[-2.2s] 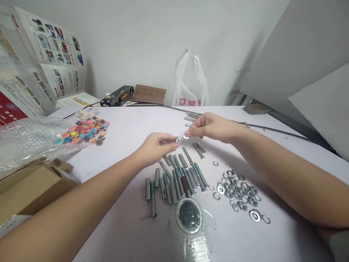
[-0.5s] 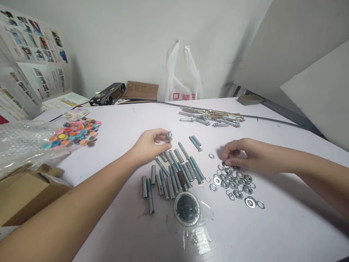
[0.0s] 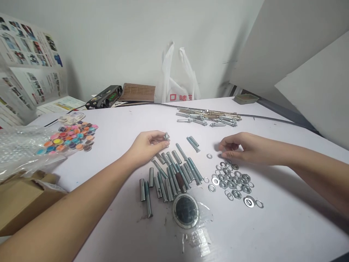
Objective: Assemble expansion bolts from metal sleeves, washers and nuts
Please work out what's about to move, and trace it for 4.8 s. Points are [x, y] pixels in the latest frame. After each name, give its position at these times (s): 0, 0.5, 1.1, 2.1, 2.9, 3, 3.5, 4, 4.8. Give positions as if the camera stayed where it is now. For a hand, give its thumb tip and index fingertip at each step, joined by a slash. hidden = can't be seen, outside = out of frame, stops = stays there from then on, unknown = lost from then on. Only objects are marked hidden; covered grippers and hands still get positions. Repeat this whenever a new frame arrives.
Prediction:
silver bolt with sleeve: [166, 137] [160, 138] [155, 139] [165, 138] [168, 139] [167, 140] [168, 139] [156, 139] [153, 140]
small spring washer: [220, 155] [214, 153] [164, 134] hidden hidden hidden hidden hidden hidden
silver hex nut: hidden hidden hidden hidden hidden hidden [220, 174] [175, 133] [166, 137]
left hand: [171, 143]/[169, 139] [171, 144]/[169, 141] [170, 144]/[168, 142] [171, 144]/[168, 142] [172, 144]/[168, 142] [172, 144]/[167, 142] [173, 144]/[168, 143] [170, 145]/[169, 144] [169, 144]/[168, 146]
right hand: [223, 157]/[228, 159] [217, 154]/[225, 157] [165, 135]/[165, 136] [209, 177]/[206, 170] [230, 187]/[222, 180] [231, 187]/[222, 181] [228, 181]/[225, 180] [177, 141]/[176, 139] [170, 140]/[165, 135]

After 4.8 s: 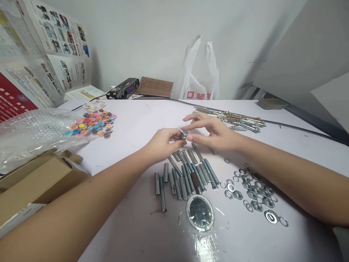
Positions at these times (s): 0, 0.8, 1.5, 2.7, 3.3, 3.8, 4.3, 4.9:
silver bolt with sleeve: [183, 135] [184, 135] [189, 135] hidden [257, 133] stops
left hand: [186, 142]/[185, 144] [185, 142]/[183, 144] [182, 140]/[188, 139] [181, 136]/[184, 140] [181, 136]/[183, 141] [182, 136]/[183, 140] [183, 154]/[188, 154] [179, 151]/[185, 154]
right hand: [190, 138]/[184, 132] [192, 135]/[184, 134] [186, 136]/[190, 137] unknown

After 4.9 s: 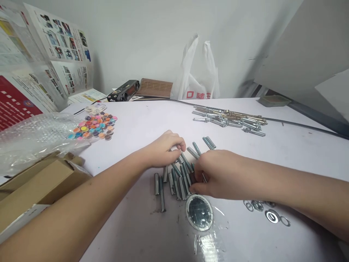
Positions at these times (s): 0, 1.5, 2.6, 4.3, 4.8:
long threaded bolt: [184, 158] [187, 163] [184, 133] [181, 134] [180, 134]
rusty brown sleeve: [193, 179] [195, 136] [197, 132] hidden hidden
left hand: [178, 151]/[184, 154] [181, 161]/[182, 158] [179, 134]/[180, 139] [188, 138]/[184, 136] [187, 138]/[183, 136]
right hand: [195, 185]/[213, 189] [194, 145]/[207, 150] [201, 136]/[197, 135] [243, 161]/[245, 161] [254, 174]/[242, 169]

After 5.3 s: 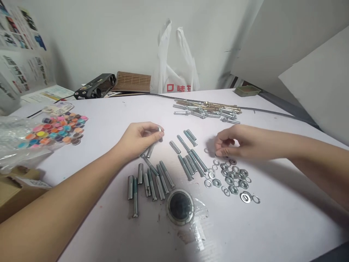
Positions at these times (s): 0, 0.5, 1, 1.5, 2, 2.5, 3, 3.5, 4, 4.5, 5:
flat silver washer: [216, 153] [158, 130] [160, 131] [159, 131] [161, 130] [161, 132] hidden hidden hidden hidden hidden
steel hex nut: hidden hidden hidden [225, 165] [221, 160] [186, 140] [158, 132] [159, 129] [159, 131] stops
left hand: [166, 134]/[164, 133] [164, 136]/[165, 134] [165, 138]/[163, 134] [165, 139]/[164, 135] [165, 138]/[165, 135] [164, 139]/[165, 137] [163, 139]/[165, 137] [163, 138]/[161, 141] [164, 139]/[163, 141] [164, 141]/[165, 139] [164, 141]/[165, 138]
right hand: [218, 153]/[223, 156] [154, 130]/[162, 133] [197, 131]/[202, 135] [232, 169]/[221, 166] [227, 167]/[223, 168] [189, 141]/[177, 140] [163, 132]/[154, 133] [157, 138]/[157, 124] [164, 138]/[158, 130] [170, 132]/[169, 135] [172, 133]/[164, 130]

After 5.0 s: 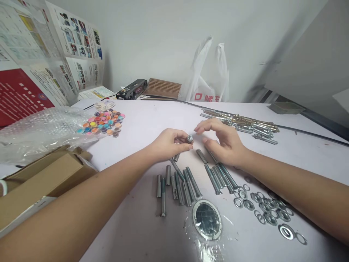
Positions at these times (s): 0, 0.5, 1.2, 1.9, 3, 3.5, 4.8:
long threaded bolt: [188, 138] [188, 139] [188, 140] [232, 101] hidden hidden hidden
rusty brown sleeve: hidden hidden [183, 141] [228, 103] hidden hidden hidden
steel hex nut: [190, 138] [190, 139] [195, 139] [240, 98] hidden hidden hidden
left hand: [194, 147]/[193, 144] [194, 146]/[193, 145] [188, 140]/[190, 141] [188, 135]/[189, 124] [186, 132]/[187, 139] [185, 131]/[187, 140] [183, 127]/[186, 138]
right hand: [204, 141]/[198, 136] [197, 145]/[188, 135] [197, 146]/[190, 135] [237, 102]/[233, 103] unknown

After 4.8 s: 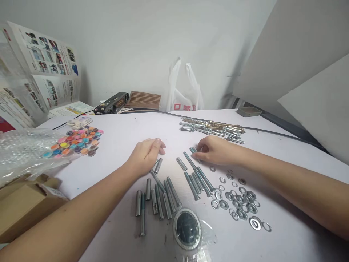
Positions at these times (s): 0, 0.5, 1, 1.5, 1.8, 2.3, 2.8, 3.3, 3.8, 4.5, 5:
short threaded bolt: [194, 153] [178, 140] [161, 140] [167, 147] [166, 149] [165, 150] [165, 147] stops
short silver sleeve: [196, 151] [182, 147] [166, 141] [166, 137] [164, 143] stops
small silver washer: [213, 169] [213, 169] [213, 169] [213, 169] [213, 169] [213, 169] [203, 160] [163, 142] [166, 142] hidden hidden
left hand: [160, 140]/[165, 149] [166, 146]/[168, 148] [169, 148]/[168, 148] [169, 153]/[168, 158] [168, 154]/[169, 156] [169, 154]/[170, 154] [170, 148]/[171, 146] [170, 151]/[171, 150] [172, 151]/[171, 149] [172, 150]/[170, 146] [171, 150]/[169, 146]
right hand: [195, 154]/[201, 157] [178, 144]/[191, 149] [167, 146]/[164, 146] [164, 138]/[162, 138] [164, 143]/[161, 141] [208, 166]/[212, 165] [200, 160]/[206, 163] [160, 140]/[169, 148] [163, 142]/[172, 148] [221, 188]/[220, 185] [213, 181]/[221, 183]

